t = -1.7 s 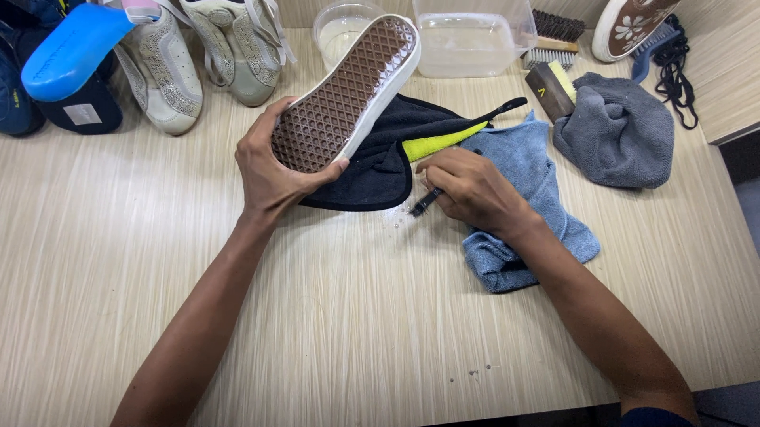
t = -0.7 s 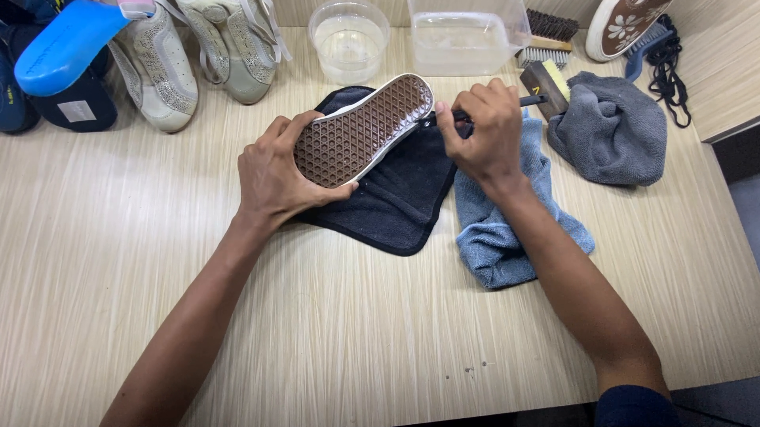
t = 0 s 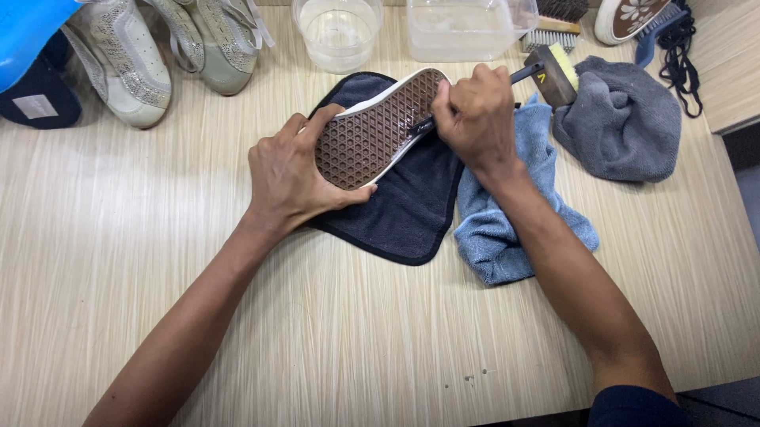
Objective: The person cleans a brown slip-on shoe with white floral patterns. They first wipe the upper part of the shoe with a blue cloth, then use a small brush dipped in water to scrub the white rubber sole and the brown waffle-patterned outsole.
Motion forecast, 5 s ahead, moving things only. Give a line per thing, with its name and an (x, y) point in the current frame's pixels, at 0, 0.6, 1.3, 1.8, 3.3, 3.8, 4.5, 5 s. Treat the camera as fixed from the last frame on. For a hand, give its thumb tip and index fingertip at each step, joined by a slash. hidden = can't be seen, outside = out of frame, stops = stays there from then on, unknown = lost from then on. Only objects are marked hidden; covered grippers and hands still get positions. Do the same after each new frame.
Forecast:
brown slip-on shoe with waffle sole: (380, 130) (386, 121) (401, 110) (399, 118) (400, 112) stops
small black scrubbing brush: (471, 100) (464, 106) (456, 114) (465, 112) (521, 81) (488, 95) (483, 103) (475, 108)
left hand: (375, 189)/(335, 109) (383, 181)/(341, 101) (394, 170)/(354, 92) (377, 177)/(357, 94) (381, 179)/(354, 91) (383, 176)/(358, 94) (389, 175)/(356, 92) (391, 176)/(356, 94)
right hand: (439, 85)/(454, 117) (433, 94)/(449, 125) (433, 97)/(447, 129) (435, 101)/(447, 132) (488, 66)/(489, 100) (455, 91)/(457, 126) (445, 95)/(448, 127) (429, 106)/(440, 135)

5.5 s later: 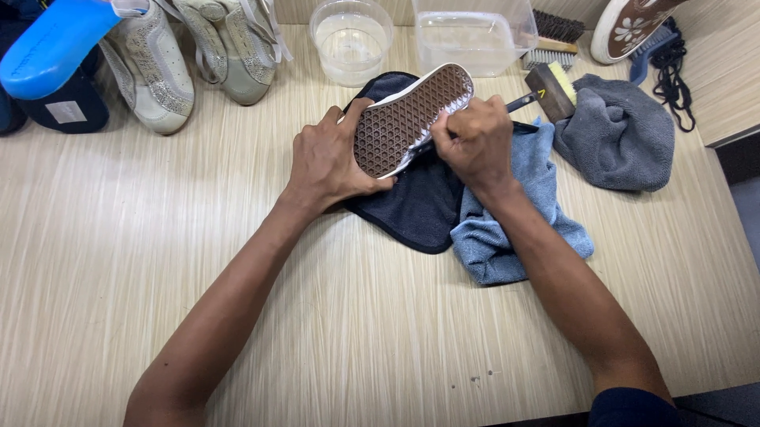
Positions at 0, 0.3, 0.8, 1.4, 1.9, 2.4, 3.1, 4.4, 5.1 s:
brown slip-on shoe with waffle sole: (411, 121) (403, 123) (407, 124) (403, 130) (401, 129) (402, 125) (399, 126) stops
small black scrubbing brush: (474, 125) (471, 126) (469, 134) (438, 155) (432, 162) (498, 20) (502, 14) (429, 180) (455, 168)
left hand: (395, 184)/(368, 103) (380, 195)/(374, 102) (384, 190)/(374, 106) (370, 214)/(372, 104) (370, 214)/(372, 107) (371, 200)/(374, 107) (370, 200)/(371, 107) (361, 216)/(374, 100) (369, 204)/(381, 106)
right hand: (434, 121)/(443, 150) (435, 121)/(442, 151) (431, 129)/(439, 157) (412, 142)/(420, 169) (395, 148)/(415, 176) (481, 13)/(480, 13) (480, 1)/(488, 11) (381, 170)/(408, 180) (416, 154)/(431, 177)

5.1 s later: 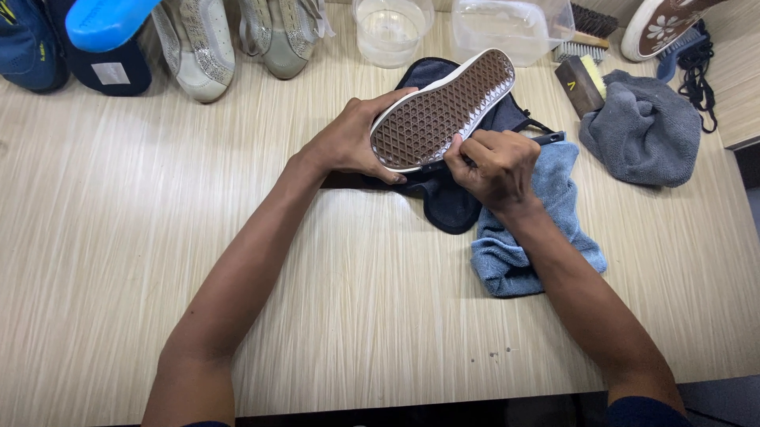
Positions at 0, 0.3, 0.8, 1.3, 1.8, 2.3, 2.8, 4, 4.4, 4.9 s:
brown slip-on shoe with waffle sole: (442, 111) (443, 116) (448, 113) (448, 113) (449, 116) (438, 119) (455, 113) stops
small black scrubbing brush: (492, 152) (494, 151) (504, 144) (509, 151) (512, 147) (532, 101) (516, 75) (558, 71) (558, 77) (555, 78)
left hand: (406, 183)/(426, 87) (410, 183)/(429, 90) (414, 182)/(432, 90) (411, 180)/(430, 90) (413, 181)/(428, 92) (393, 179)/(423, 92) (450, 161)/(426, 85) (454, 170)/(429, 92) stops
right hand: (454, 136)/(467, 160) (451, 135)/(461, 160) (462, 128)/(470, 158) (471, 129)/(481, 159) (472, 125)/(490, 160) (516, 75)/(525, 118) (467, 57)/(497, 73) (539, 42)/(537, 77) (537, 52)/(532, 86) (545, 57)/(537, 91)

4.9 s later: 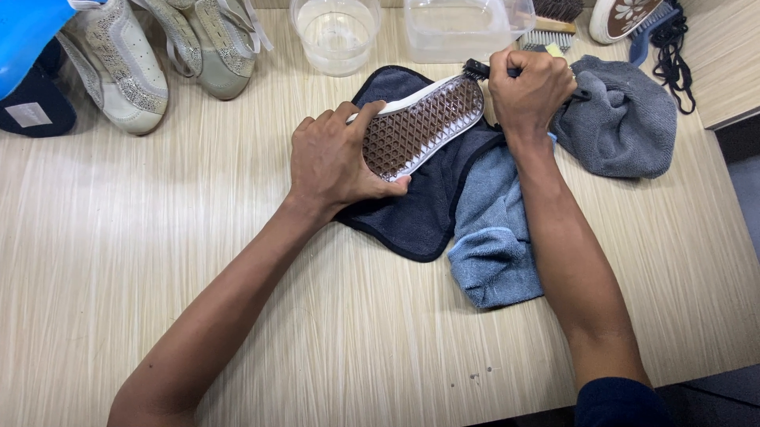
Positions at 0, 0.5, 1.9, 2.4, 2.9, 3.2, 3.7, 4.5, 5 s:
small black scrubbing brush: (519, 75) (514, 90) (531, 2) outside (485, 60) (487, 71) (476, 81) (487, 83) (486, 88)
right hand: (506, 53)/(501, 89) (505, 59)/(499, 90) outside/(500, 6) outside (444, 36)/(461, 63) (458, 39)/(461, 75) (459, 45)/(463, 82) (474, 49)/(474, 83) (473, 53)/(475, 87)

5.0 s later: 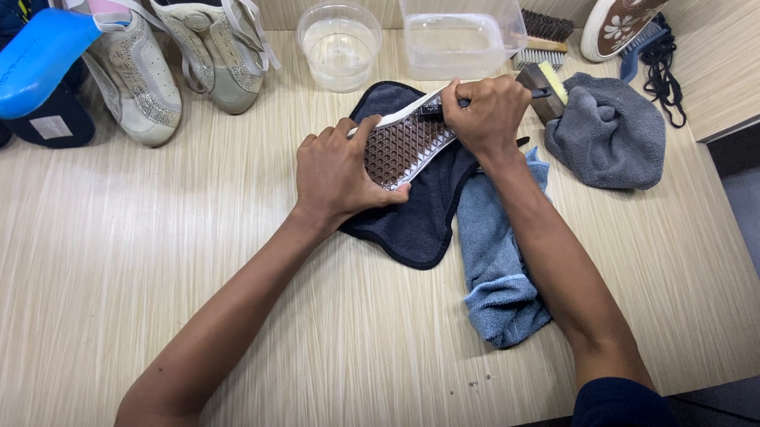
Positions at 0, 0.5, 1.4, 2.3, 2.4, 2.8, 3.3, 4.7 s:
small black scrubbing brush: (482, 102) (494, 101) (483, 105) (458, 115) (480, 98) (463, 109) (475, 101) (502, 38)
left hand: (415, 193)/(376, 118) (414, 191)/(376, 117) (415, 192)/(376, 118) (415, 194)/(366, 125) (415, 195)/(366, 127) (417, 191)/(364, 128) (420, 187)/(367, 132) (415, 183)/(363, 134)
right hand: (469, 70)/(471, 101) (487, 67)/(486, 100) (462, 72)/(463, 107) (435, 93)/(435, 123) (451, 80)/(449, 113) (442, 84)/(444, 111) (449, 78)/(446, 102) (478, 30)/(476, 25)

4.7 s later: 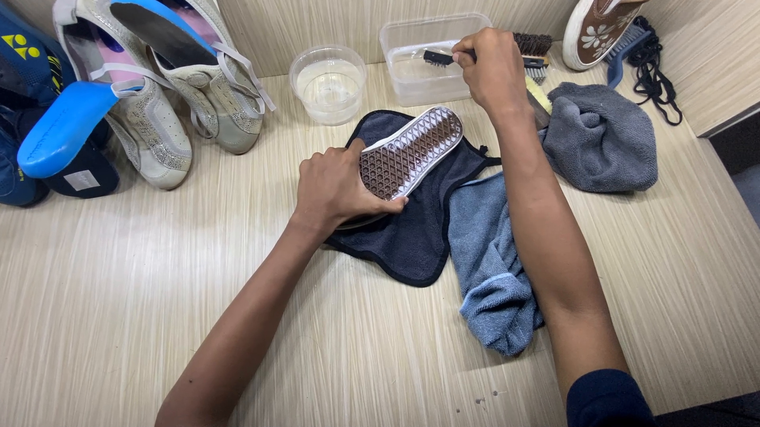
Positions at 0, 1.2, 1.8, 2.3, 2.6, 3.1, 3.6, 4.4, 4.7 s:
brown slip-on shoe with waffle sole: (407, 154) (380, 172) (389, 176) stops
small black scrubbing brush: (481, 61) (446, 124) (451, 126) (450, 128) (458, 120) (448, 128) (443, 133) (432, 140) (429, 139)
left hand: (407, 204)/(355, 162) (367, 162)/(368, 149) (389, 186)/(375, 152) (388, 185)/(373, 153) (390, 186)/(375, 154) (394, 186)/(380, 155) (391, 184)/(379, 154) (396, 193)/(378, 154) (396, 193)/(379, 156)
right hand: (457, 56)/(455, 51) (422, 112)/(428, 133) (411, 118)/(411, 134) (413, 118)/(416, 135) (421, 113)/(424, 132) (411, 118)/(414, 137) (411, 119)/(413, 143) (395, 126)/(401, 148) (398, 122)/(399, 145)

